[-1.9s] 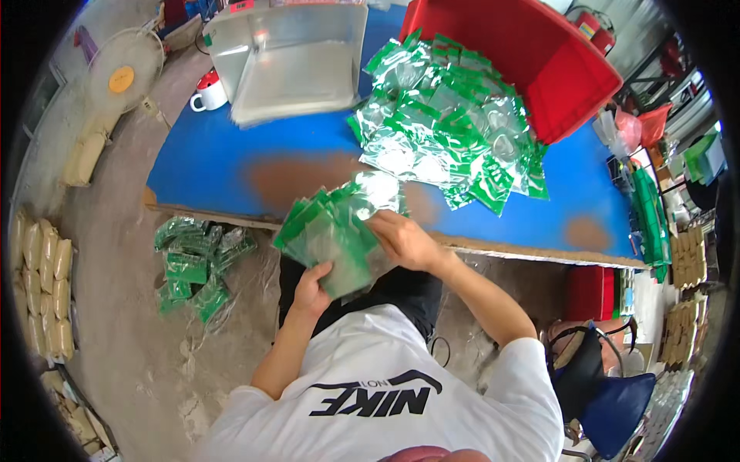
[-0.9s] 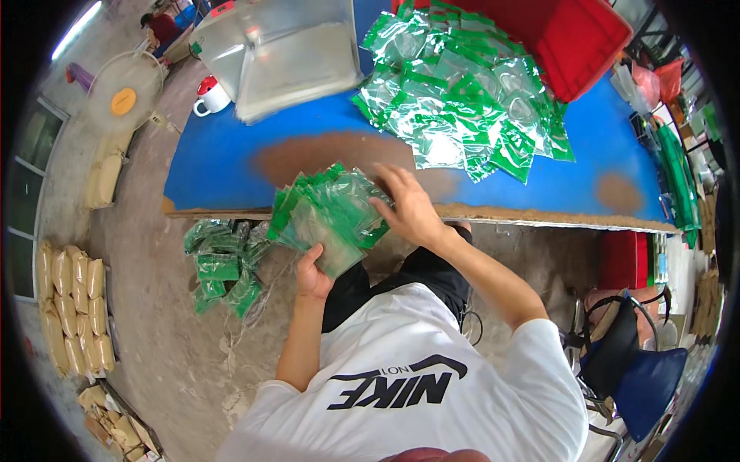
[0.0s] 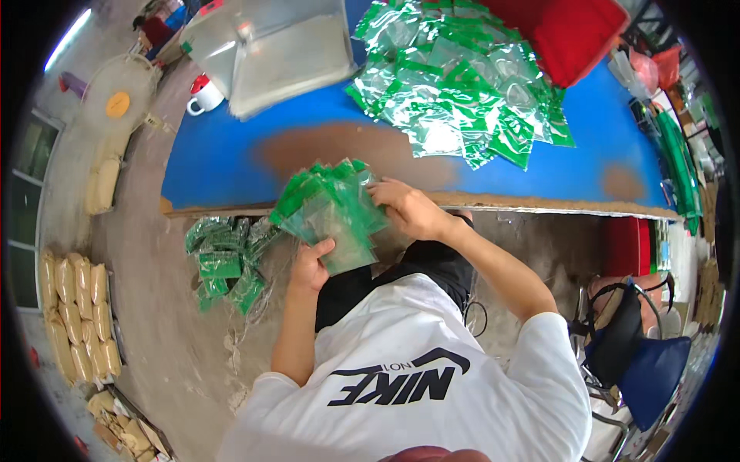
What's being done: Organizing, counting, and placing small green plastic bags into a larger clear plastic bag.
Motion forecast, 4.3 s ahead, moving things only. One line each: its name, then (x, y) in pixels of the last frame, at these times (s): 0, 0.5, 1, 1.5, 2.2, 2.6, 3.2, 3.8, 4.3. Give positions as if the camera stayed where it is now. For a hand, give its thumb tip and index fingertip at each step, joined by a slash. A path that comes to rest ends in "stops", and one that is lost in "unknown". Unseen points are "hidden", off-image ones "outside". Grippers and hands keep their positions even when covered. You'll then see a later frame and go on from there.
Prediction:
stack of small green plastic bags: (331, 213) (346, 212) (333, 215) (337, 216) (341, 221) (360, 214) (333, 207) (319, 215) (327, 208)
left hand: (331, 243)/(330, 220) (343, 243)/(344, 223) (328, 244)/(333, 224) (334, 245)/(340, 226) (324, 252)/(337, 228) (351, 238)/(372, 212) (322, 242)/(346, 209) (300, 251)/(316, 223) (315, 242)/(328, 220)
right hand: (387, 214)/(371, 201) (409, 152)/(415, 132) (384, 149)/(384, 131) (419, 139)/(440, 113) (476, 166)/(501, 145) (416, 199)/(407, 214) (418, 160)/(408, 165) (454, 147)/(448, 138) (477, 122)/(502, 93)

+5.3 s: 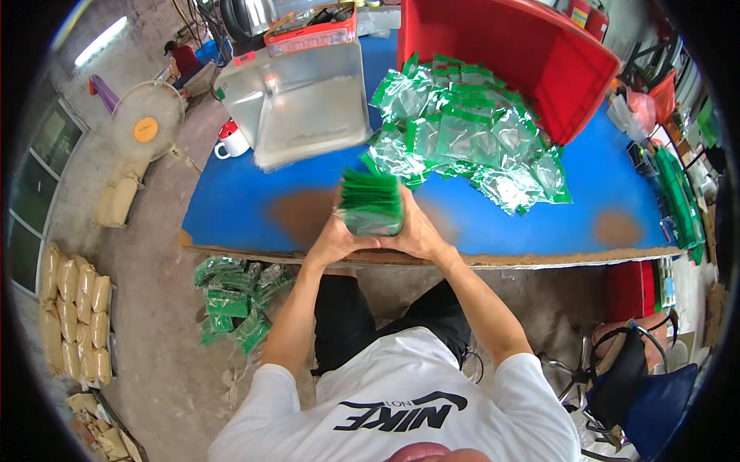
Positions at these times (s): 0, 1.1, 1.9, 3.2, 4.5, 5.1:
stack of small green plastic bags: (371, 203) (391, 211) (401, 242) (455, 227) (399, 233) (385, 261)
large clear plastic bag: hidden hidden hidden (303, 136) (395, 240) (382, 253)
left hand: (381, 248)/(359, 190) (382, 244)/(362, 188) (379, 235)/(345, 190) (302, 133)/(300, 142) (419, 243)/(408, 252) (448, 209)/(471, 199)
right hand: (375, 237)/(394, 178) (396, 233)/(407, 195) (393, 240)/(397, 201) (482, 215)/(471, 209) (400, 222)/(391, 221) (384, 225)/(395, 208)

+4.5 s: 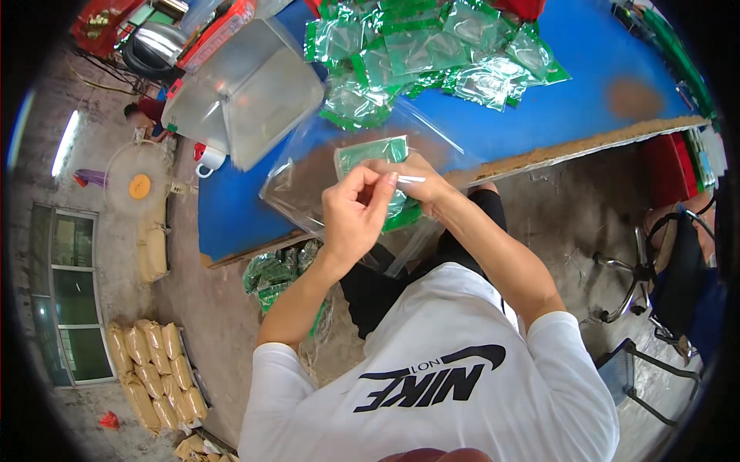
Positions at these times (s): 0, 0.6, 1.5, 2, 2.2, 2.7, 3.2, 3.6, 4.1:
stack of small green plastic bags: (377, 173) (370, 209) (360, 198) (372, 197) (377, 192) (363, 212) (357, 221) (327, 207) (311, 201)
large clear plastic bag: (364, 185) (359, 202) (358, 202) (379, 202) (409, 199) (383, 211) (375, 218) (353, 196) (334, 201)
left hand: (392, 178)/(384, 191) (409, 129)/(432, 108) (382, 143)/(404, 131) (464, 172)/(482, 148) (311, 158)/(259, 141) (284, 205)/(317, 186) (290, 219)/(327, 201) (271, 226)/(297, 208) (287, 222)/(300, 210)
right hand: (369, 163)/(366, 164) (348, 174)/(364, 149) (344, 180)/(355, 155) (374, 162)/(378, 154) (355, 173)/(357, 167) (344, 188)/(347, 186) (326, 203)/(333, 205) (372, 150)/(330, 182) (325, 172)/(302, 191)

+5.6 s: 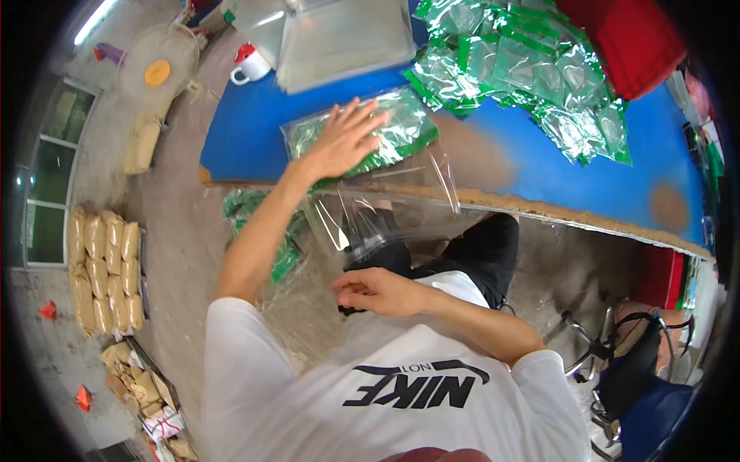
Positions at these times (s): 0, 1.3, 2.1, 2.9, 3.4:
stack of small green plastic bags: (364, 136) (326, 117) hidden (282, 130) (282, 130)
large clear plastic bag: (370, 165) (316, 98) hidden (287, 161) (287, 161)
left hand: (375, 141)/(381, 112) (211, 94)/(216, 96) unknown
right hand: (343, 298)/(332, 288) (382, 14)/(373, 17) (494, 95)/(515, 53) (424, 33)/(438, 7) outside

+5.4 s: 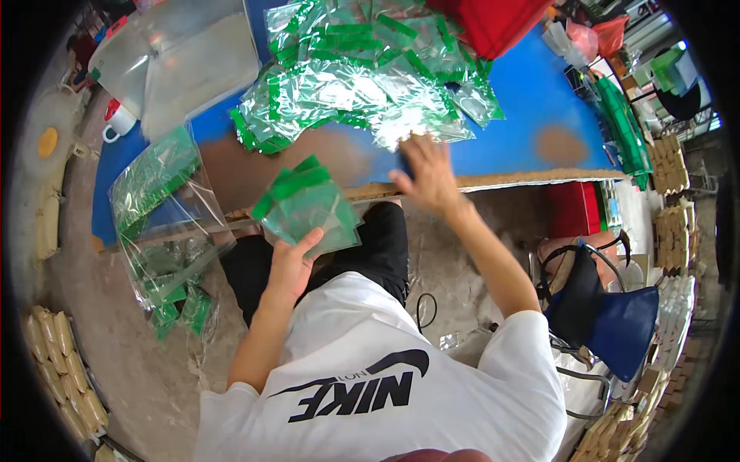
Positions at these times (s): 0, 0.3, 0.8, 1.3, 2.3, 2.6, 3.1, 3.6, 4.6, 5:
stack of small green plastic bags: (306, 208) (311, 199) (283, 211) (271, 207) (276, 231) (284, 212) (277, 238) (287, 238) (304, 209) (283, 224)
left hand: (321, 227)/(317, 211) (320, 226)/(315, 206) (291, 229)/(290, 212) (282, 231)/(280, 212) (285, 260)/(284, 235) (291, 234)/(287, 215) (285, 264)/(286, 236) (278, 262)/(287, 235) (293, 235)/(314, 215) (285, 255)/(287, 227)
right hand: (396, 168)/(406, 143) (408, 129)/(423, 105) (343, 195)/(342, 173) (316, 205)/(311, 191) (333, 221)/(323, 189) (338, 134)/(345, 129) (348, 190)/(354, 185) (391, 143)/(407, 119) (391, 148)/(385, 147) (389, 181)/(407, 145)

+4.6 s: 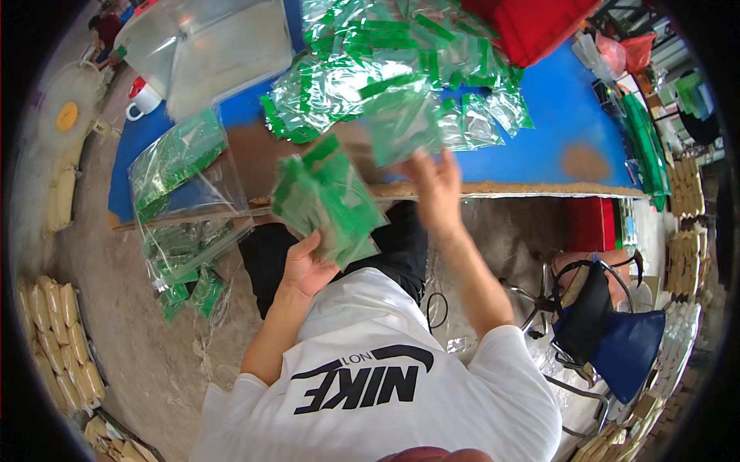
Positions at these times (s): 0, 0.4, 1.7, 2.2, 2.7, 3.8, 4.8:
stack of small green plastic bags: (327, 203) (305, 216) (321, 200) (317, 216) (326, 217) (305, 217) (288, 208)
left hand: (315, 228)/(336, 210) (305, 247)/(308, 220) (322, 223)/(327, 203) (312, 252)/(322, 222) (319, 253)/(323, 224) (302, 252)/(307, 227) (284, 239)/(293, 214)
right hand: (419, 148)/(413, 147) (413, 181)/(433, 147) (366, 187)/(371, 178) (397, 188)/(397, 182) (412, 148)/(403, 131) (345, 108)/(344, 87) (320, 164)/(327, 182)

